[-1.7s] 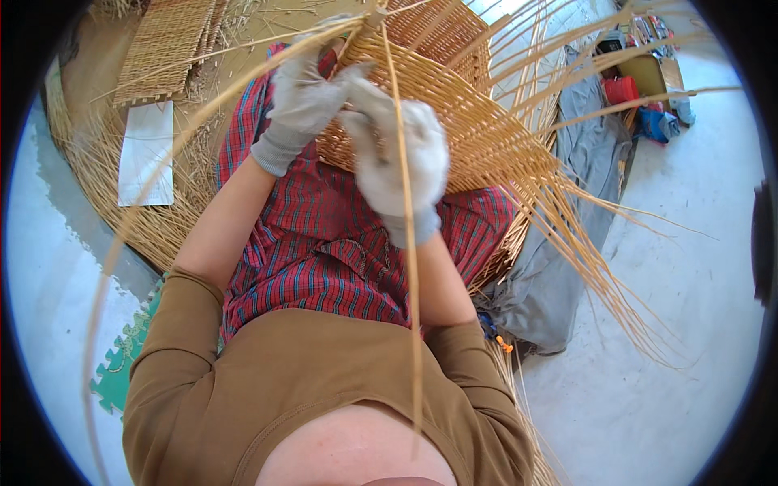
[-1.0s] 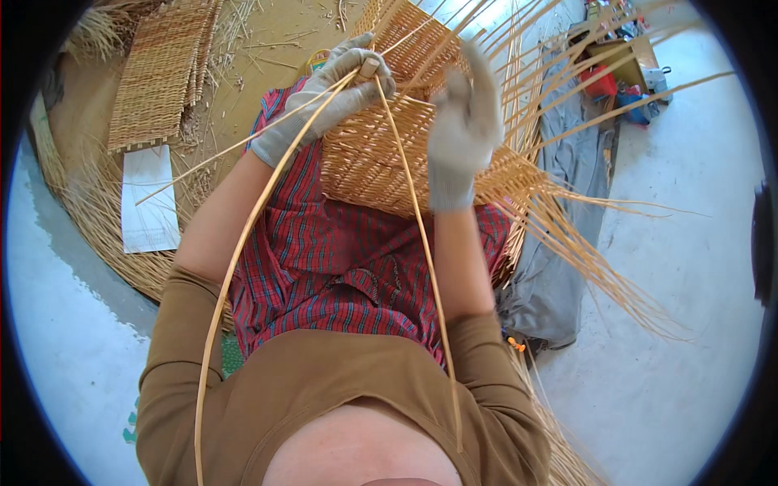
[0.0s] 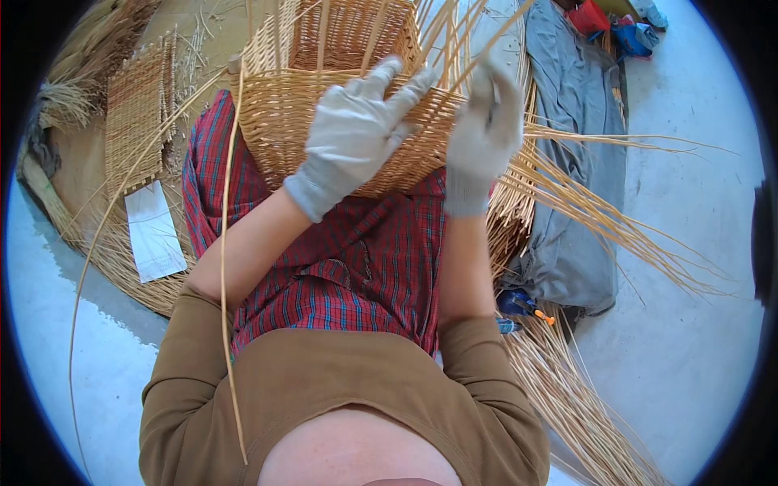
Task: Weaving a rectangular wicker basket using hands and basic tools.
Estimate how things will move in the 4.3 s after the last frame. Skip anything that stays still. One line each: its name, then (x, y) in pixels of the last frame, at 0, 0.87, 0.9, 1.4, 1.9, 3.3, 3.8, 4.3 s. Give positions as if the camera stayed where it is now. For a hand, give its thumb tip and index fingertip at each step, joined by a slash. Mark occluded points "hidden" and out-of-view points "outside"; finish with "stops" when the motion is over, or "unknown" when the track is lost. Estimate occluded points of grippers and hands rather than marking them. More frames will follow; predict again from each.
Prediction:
rectangular wicker basket: (346, 103) (353, 102) (354, 100) (366, 108) (345, 104) (359, 94) (335, 88) (341, 93)
long wicker strand: (97, 237) (97, 237) (97, 237) (97, 237) (97, 237) (151, 150) (192, 118) hidden
left hand: (406, 119)/(428, 71) (281, 110)/(246, 78) (279, 108)/(246, 77) (262, 98)/(243, 81) (317, 114)/(311, 62) (269, 94)/(237, 76) (257, 88)/(272, 62) (276, 81)/(274, 62)
right hand: (480, 80)/(490, 55) outside/(300, 2) outside (294, 22)/outside (362, 20)/(359, 5) (293, 173)/(276, 154) (271, 158)/(271, 135) (364, 55)/(382, 23)

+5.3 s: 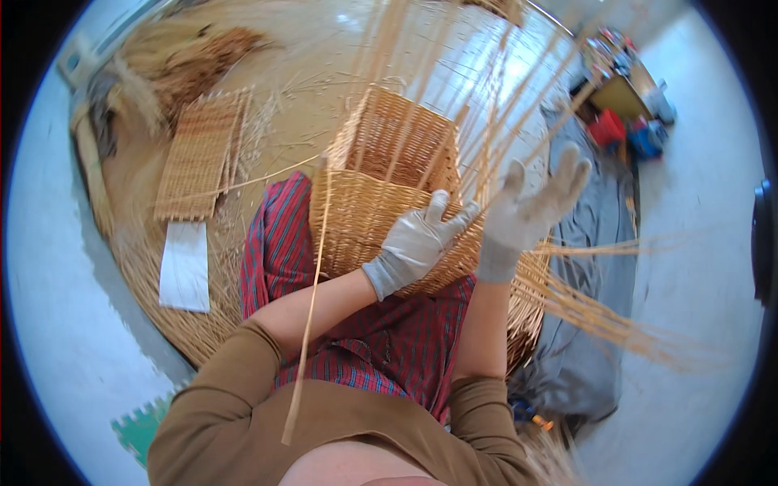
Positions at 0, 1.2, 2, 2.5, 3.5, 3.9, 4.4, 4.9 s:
rectangular wicker basket: (391, 200) (351, 193) (395, 196) (395, 196) (373, 187) (406, 195) (444, 211) (398, 199)
long wicker strand: (311, 304) (403, 166) hidden hidden hidden hidden hidden hidden
left hand: (448, 239)/(467, 207) (382, 177)/(343, 154) (421, 233)/(445, 196) (335, 186)/(298, 156) (360, 157)/(351, 152) (396, 234)/(408, 195) (429, 272)/(446, 246) (487, 249)/(497, 208)
right hand: (522, 170)/(548, 150) (422, 129)/(446, 90) (504, 231)/(516, 214) (405, 223)/(417, 192) (446, 220)/(441, 192) (486, 177)/(498, 152) (447, 290)/(444, 279) (448, 287)/(444, 279)

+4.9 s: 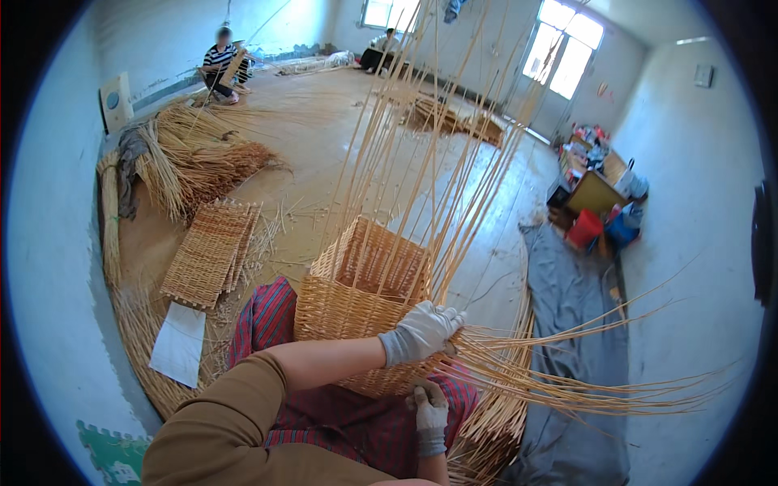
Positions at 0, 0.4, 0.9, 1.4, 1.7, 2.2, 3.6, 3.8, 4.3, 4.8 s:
rectangular wicker basket: (365, 304) (330, 317) (345, 324) (357, 300) (344, 300) (356, 324) stops
blue tape measure: hidden hidden hidden (428, 485) (421, 480) (442, 470) (363, 380) (392, 343) (501, 304) (503, 302)
left hand: (451, 350)/(459, 315) (387, 315)/(389, 283) (331, 269)/(323, 226) (303, 228)/(307, 219) (325, 231)/(327, 217) (349, 268)/(351, 239) (380, 364)/(379, 362) (354, 310)/(353, 315) (291, 236)/(287, 246) (303, 215)/(305, 229)
right hand: (419, 388)/(415, 381) (425, 379)/(426, 375) (377, 379)/(410, 369) (441, 447)/(454, 440) (404, 476)/(432, 476) (427, 462)/(439, 463) (357, 379)/(372, 316) (405, 337)/(405, 305) (499, 293)/(508, 292) (493, 298)/(502, 294)

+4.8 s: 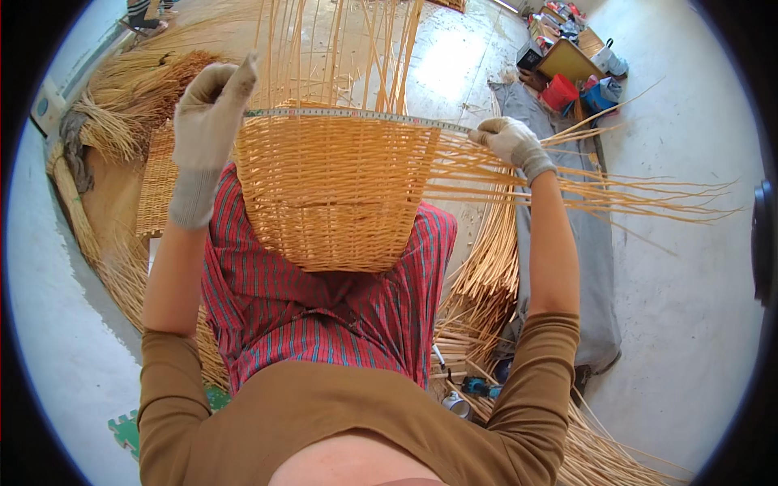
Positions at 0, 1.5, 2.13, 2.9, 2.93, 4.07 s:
rectangular wicker basket: (334, 188) (331, 207) (324, 220) (324, 166) (330, 155) (330, 177)
blue tape measure: (483, 136) (524, 324) (433, 287) (423, 234) (433, 227) (417, 124)
left hand: (247, 66)/(253, 82) (448, 146)/(432, 119) (405, 115)/(411, 96) (381, 205)/(342, 146) (365, 192)/(327, 137) (260, 120)/(237, 127)
right hand: (469, 136)/(478, 135) (524, 310)/(527, 308) (472, 258)/(460, 255) (468, 218)/(448, 219) (473, 208)/(452, 208) (432, 119)/(426, 129)

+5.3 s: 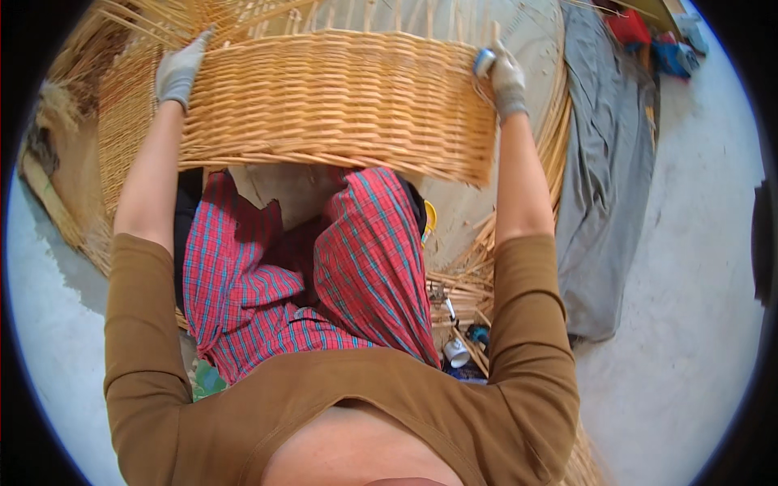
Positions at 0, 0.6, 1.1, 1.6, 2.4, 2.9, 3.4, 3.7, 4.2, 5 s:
rectangular wicker basket: (340, 97) (333, 97) (324, 112) (332, 138) (353, 102) (338, 98) (341, 104) (346, 100) stops
blue tape measure: (484, 62) (476, 53) (483, 67) (497, 92) (513, 90) (496, 89) (494, 95) stops
left hand: (210, 31)/(185, 48) (200, 28)/(176, 41) (151, 42)/(160, 48) (199, 51)/(185, 63) (129, 131)/(159, 126) (142, 158)/(178, 135) (267, 193)/(260, 179) (282, 180)/(281, 173) (295, 174)/(285, 171) (324, 229)/(322, 221)
right hand: (493, 42)/(480, 47) (488, 33)/(472, 38) (492, 46)/(471, 50) (515, 69)/(494, 72) (497, 40)/(478, 44) (509, 63)/(490, 70) (516, 70)/(495, 71) stops

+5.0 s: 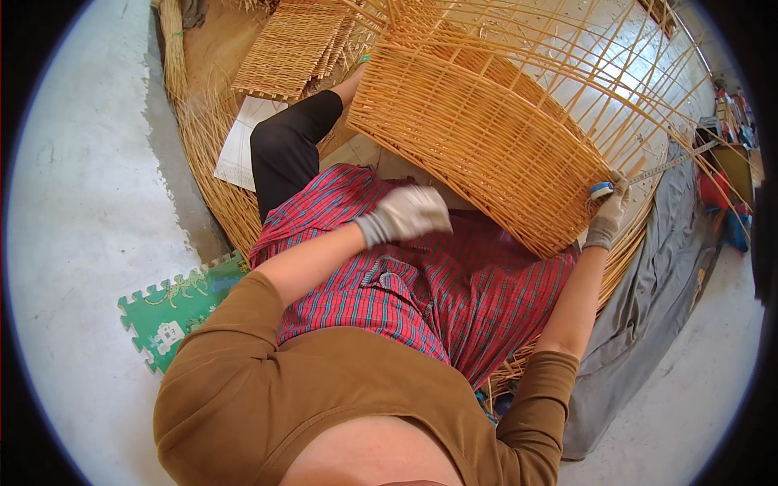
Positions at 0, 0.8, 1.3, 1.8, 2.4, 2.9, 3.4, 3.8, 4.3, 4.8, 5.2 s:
blue tape measure: (601, 191) (444, 262) (407, 274) (418, 282) (430, 206) (419, 214) (426, 245) (422, 245) (419, 229) (429, 271) (430, 267)
red-handled pruning shears: hidden hidden (457, 329) (463, 282) (471, 167) (450, 176) (449, 171) (461, 174) hidden hidden hidden
left hand: (442, 214)/(443, 208) (491, 204)/(499, 185) (446, 223)/(445, 231) (435, 279)/(434, 286) (432, 210)/(427, 204) (426, 219)/(421, 213) (431, 253)/(423, 244) (424, 253)/(419, 245) (424, 228)/(428, 223) (456, 263)/(452, 260) (448, 245)/(450, 242)
right hand: (626, 181)/(613, 173) (461, 232)/(438, 240) (443, 331)/(466, 337) (481, 331)/(476, 331) (486, 186)/(494, 143) (466, 191)/(460, 146) (471, 180)/(449, 141) (474, 197)/(478, 164) (540, 313)/(528, 306) (546, 312)/(551, 310) (444, 244)/(458, 217)

